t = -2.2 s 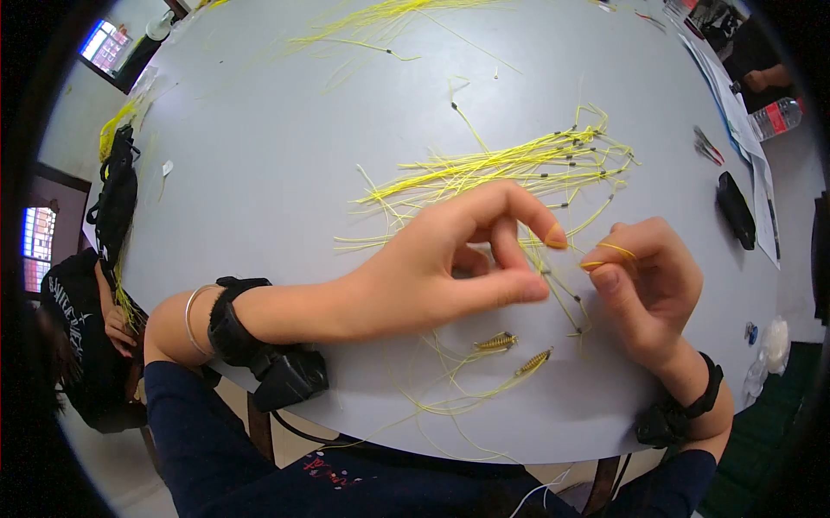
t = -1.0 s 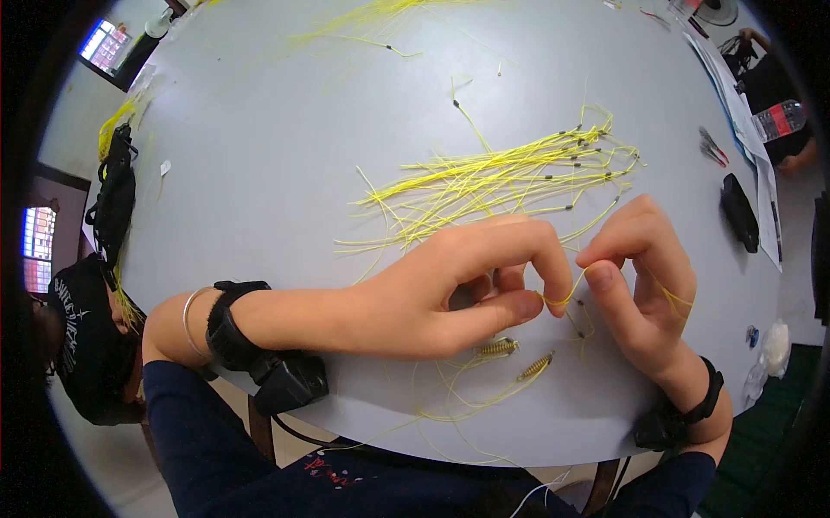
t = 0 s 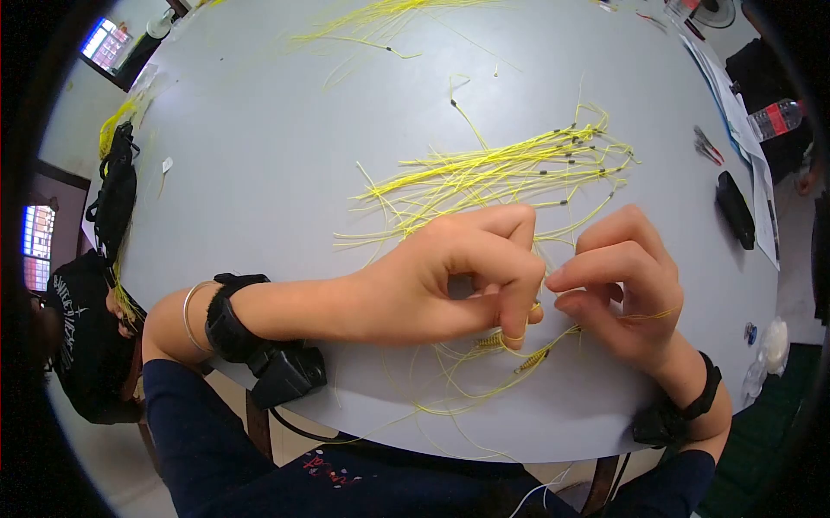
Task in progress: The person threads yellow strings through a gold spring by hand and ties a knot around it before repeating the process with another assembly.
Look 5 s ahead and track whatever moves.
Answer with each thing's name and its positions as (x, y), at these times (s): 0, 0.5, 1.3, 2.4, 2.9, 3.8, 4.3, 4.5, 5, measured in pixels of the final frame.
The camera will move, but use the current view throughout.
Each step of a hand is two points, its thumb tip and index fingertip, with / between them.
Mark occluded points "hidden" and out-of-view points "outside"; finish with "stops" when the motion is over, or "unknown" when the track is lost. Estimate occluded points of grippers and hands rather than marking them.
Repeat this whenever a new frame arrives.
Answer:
gold coil spring: (534, 307) (540, 292) (543, 297) (508, 306) (514, 315) hidden hidden hidden (510, 306)
yellow string with dark bead: (571, 330) (558, 273) (566, 291) (541, 297) (546, 317) (572, 279) (581, 262) (582, 273) (582, 299)
left hand: (527, 322)/(498, 345) (528, 311)/(548, 272) (533, 330)/(556, 289) (532, 294)/(519, 302) (528, 311)/(520, 324) (529, 308)/(526, 321) (529, 305)/(526, 317) (530, 306)/(525, 321) (533, 290)/(521, 300)
right hand: (562, 287)/(566, 272) (562, 301)/(555, 306) (556, 293)/(554, 275) (552, 312)/(553, 301) (548, 306)/(553, 290) (592, 251)/(581, 237) (626, 208)/(604, 218) (639, 198)/(617, 217) (630, 220)/(586, 236)

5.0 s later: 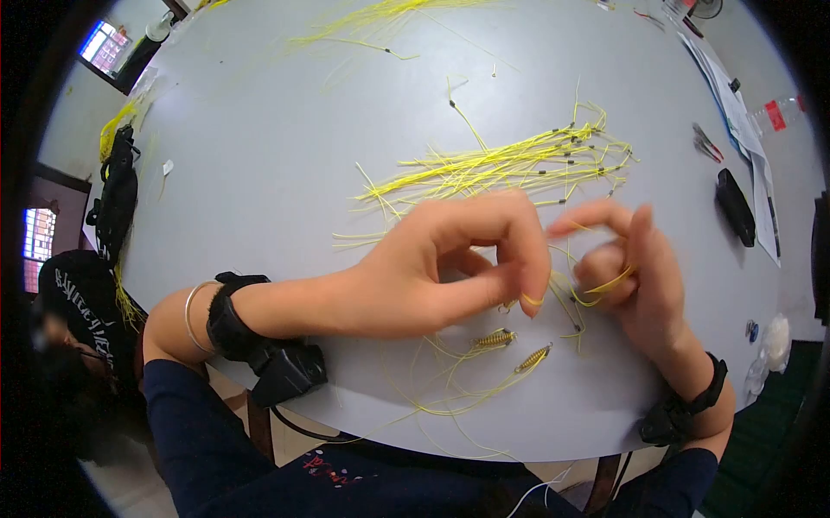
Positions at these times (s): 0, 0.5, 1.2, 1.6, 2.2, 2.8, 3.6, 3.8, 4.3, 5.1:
gold coil spring: (507, 304) (516, 271) hidden hidden (545, 273) (547, 283) (544, 265) (549, 269) (544, 244) (540, 247)
yellow string with dark bead: (580, 297) (554, 292) (610, 290) (597, 249) (594, 258) (597, 264) (602, 247) (605, 249) (602, 233) (600, 230)
left hand: (531, 288)/(518, 298) (537, 242)/(558, 218) (540, 329)/(566, 278) (544, 279)/(528, 249) (549, 302)/(490, 270) (535, 318)/(502, 297) (549, 298)/(582, 227) (559, 296)/(583, 212) (541, 269)/(536, 212) (536, 272)/(543, 209)
right hand: (627, 217)/(584, 234) (547, 346)/(581, 348) (679, 260)/(647, 290) (667, 205)/(647, 263) (671, 204)/(646, 261) (681, 201)/(656, 259) (684, 203)/(660, 258) (685, 197)/(661, 254) (685, 194)/(661, 252) (687, 184)/(668, 239)

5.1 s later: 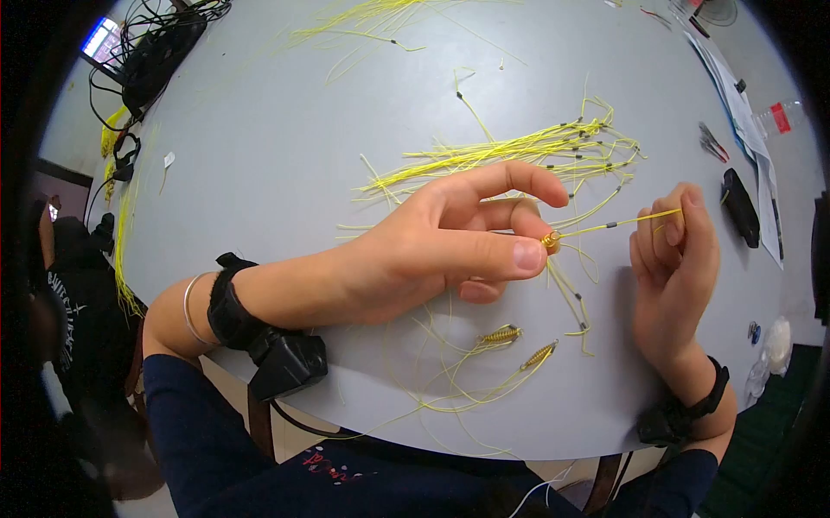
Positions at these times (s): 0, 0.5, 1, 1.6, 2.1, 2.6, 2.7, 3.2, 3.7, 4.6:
gold coil spring: (550, 242) (548, 245) (538, 277) (547, 313) (564, 301) (562, 305) (559, 306) (565, 293) (560, 292) (546, 302)
yellow string with dark bead: (610, 225) (604, 225) (585, 254) (627, 308) (629, 304) (629, 310) (634, 312) (607, 290) (624, 289) (576, 293)
left hand: (546, 268)/(552, 203) (545, 272)/(553, 207) (542, 302)/(539, 237) (543, 343)/(563, 273) (546, 328)/(552, 274) (550, 323)/(551, 281) (556, 308)/(553, 277) (563, 285)/(552, 268) (550, 315)/(549, 277) (545, 341)/(557, 272)
right hand: (696, 182)/(675, 237) (677, 182)/(658, 221) (571, 285)/(573, 244) (554, 321)/(560, 301) (569, 309)/(577, 280) (567, 315)/(572, 304) (569, 314)/(571, 306) (587, 281)/(595, 256) (564, 297)/(572, 279) (558, 306)/(561, 285)

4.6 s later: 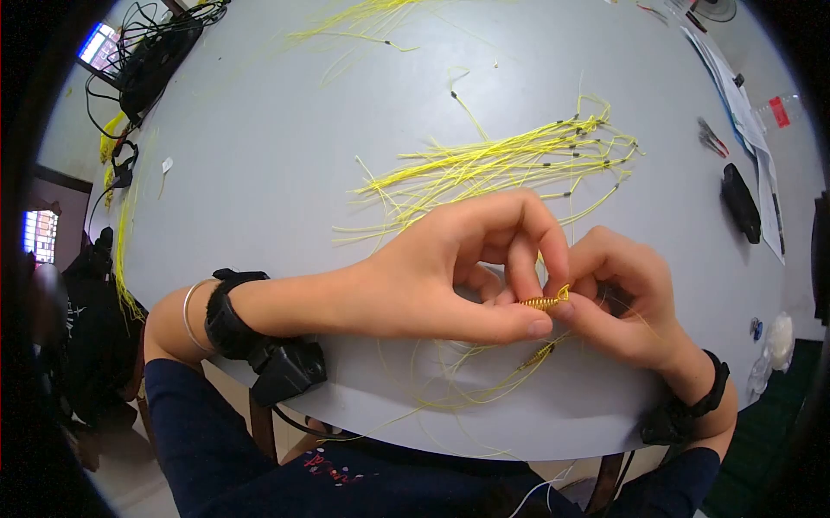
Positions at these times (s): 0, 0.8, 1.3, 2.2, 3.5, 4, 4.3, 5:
gold coil spring: (539, 303) (550, 295) (549, 299) (514, 211) (506, 246) (459, 248) (467, 248) (476, 252)
yellow string with dark bead: (571, 294) (589, 274) (594, 277) (552, 251) (561, 217) (565, 288) (546, 247) (573, 247)
left hand: (538, 343)/(550, 273) (547, 331)/(560, 276) (545, 337)/(562, 275) (525, 216)/(536, 225) (508, 233)/(531, 219) (523, 290)/(525, 276) (522, 280)/(505, 274) (519, 265)/(479, 266)
right hand: (553, 307)/(556, 286) (600, 276)/(610, 259) (609, 272)/(622, 259) (565, 290)/(579, 272) (593, 238)/(568, 190) (592, 329)/(541, 337) (564, 256)/(551, 220) (617, 251)/(639, 268)

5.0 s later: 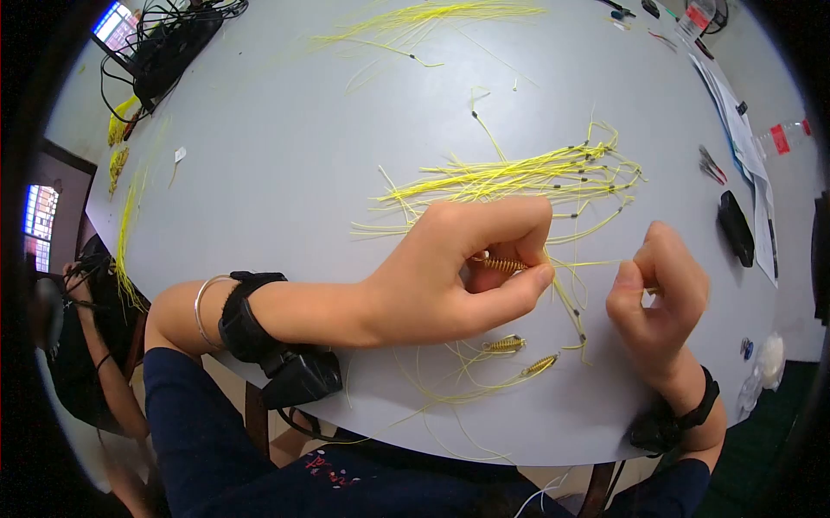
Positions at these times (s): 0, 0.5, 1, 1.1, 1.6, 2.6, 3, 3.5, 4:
gold coil spring: (502, 264) (522, 270) (541, 276) (536, 284) (538, 296) (560, 284) (557, 297) (554, 313) (551, 321)
yellow string with dark bead: (586, 264) (591, 233) (600, 268) (597, 275) (608, 257) (617, 270) (619, 279) (616, 280) (616, 287)
left hand: (539, 278)/(504, 277) (538, 255)/(542, 235) (544, 298)/(544, 235) (542, 305)/(546, 239) (545, 320)/(558, 253) (552, 271)/(551, 257) (560, 272)/(555, 256) (555, 291)/(554, 279) (556, 299)/(550, 283)
right hand: (622, 269)/(642, 285) (637, 226)/(640, 185) (577, 280)/(561, 257) (575, 282)/(560, 260) (568, 284)/(566, 273) (577, 283)/(577, 274) (566, 309)/(574, 299) (561, 315)/(577, 302) (558, 318)/(572, 305)

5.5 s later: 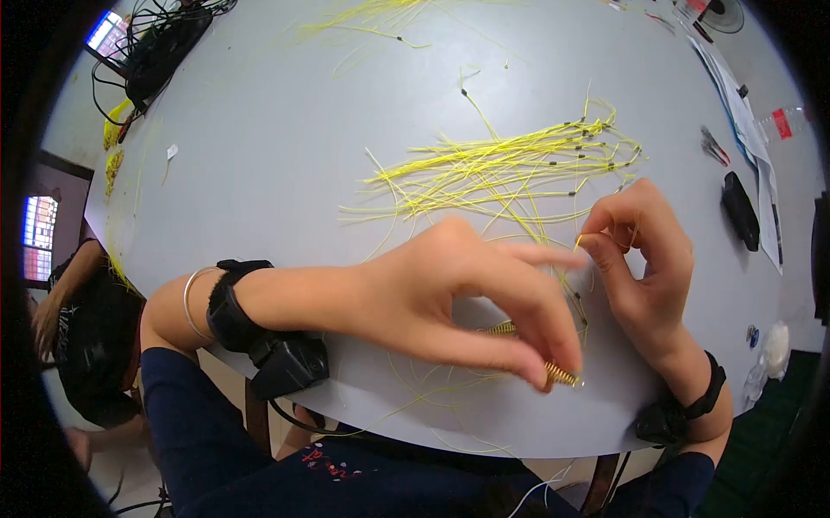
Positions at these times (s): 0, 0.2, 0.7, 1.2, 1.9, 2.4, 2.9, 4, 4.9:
gold coil spring: (560, 376) (569, 342) (493, 458) (499, 448) (508, 440) (513, 438) (516, 437) (557, 250) (555, 251)
yellow string with dark bead: (577, 242) (570, 237) (578, 215) (566, 184) stops
yellow string with dark bead: (572, 298) (572, 298) (572, 298) (561, 278) (592, 273) (592, 247) (590, 230) (565, 259) (569, 251)
left hand: (531, 371)/(550, 362) (535, 371)/(555, 337) (486, 448)/(508, 447) (484, 451)/(500, 450) (488, 445)/(504, 441) (492, 443)/(508, 437) (495, 441)/(511, 437) (538, 272)/(547, 243) (539, 273)/(543, 247)
right hand: (585, 232)/(598, 227) (583, 229)/(596, 223) (598, 211)/(608, 205) (581, 291)/(592, 267) (596, 222)/(598, 223) (596, 217)/(579, 198) (597, 230)/(595, 225) (565, 282)/(575, 278) (568, 262)/(585, 264)

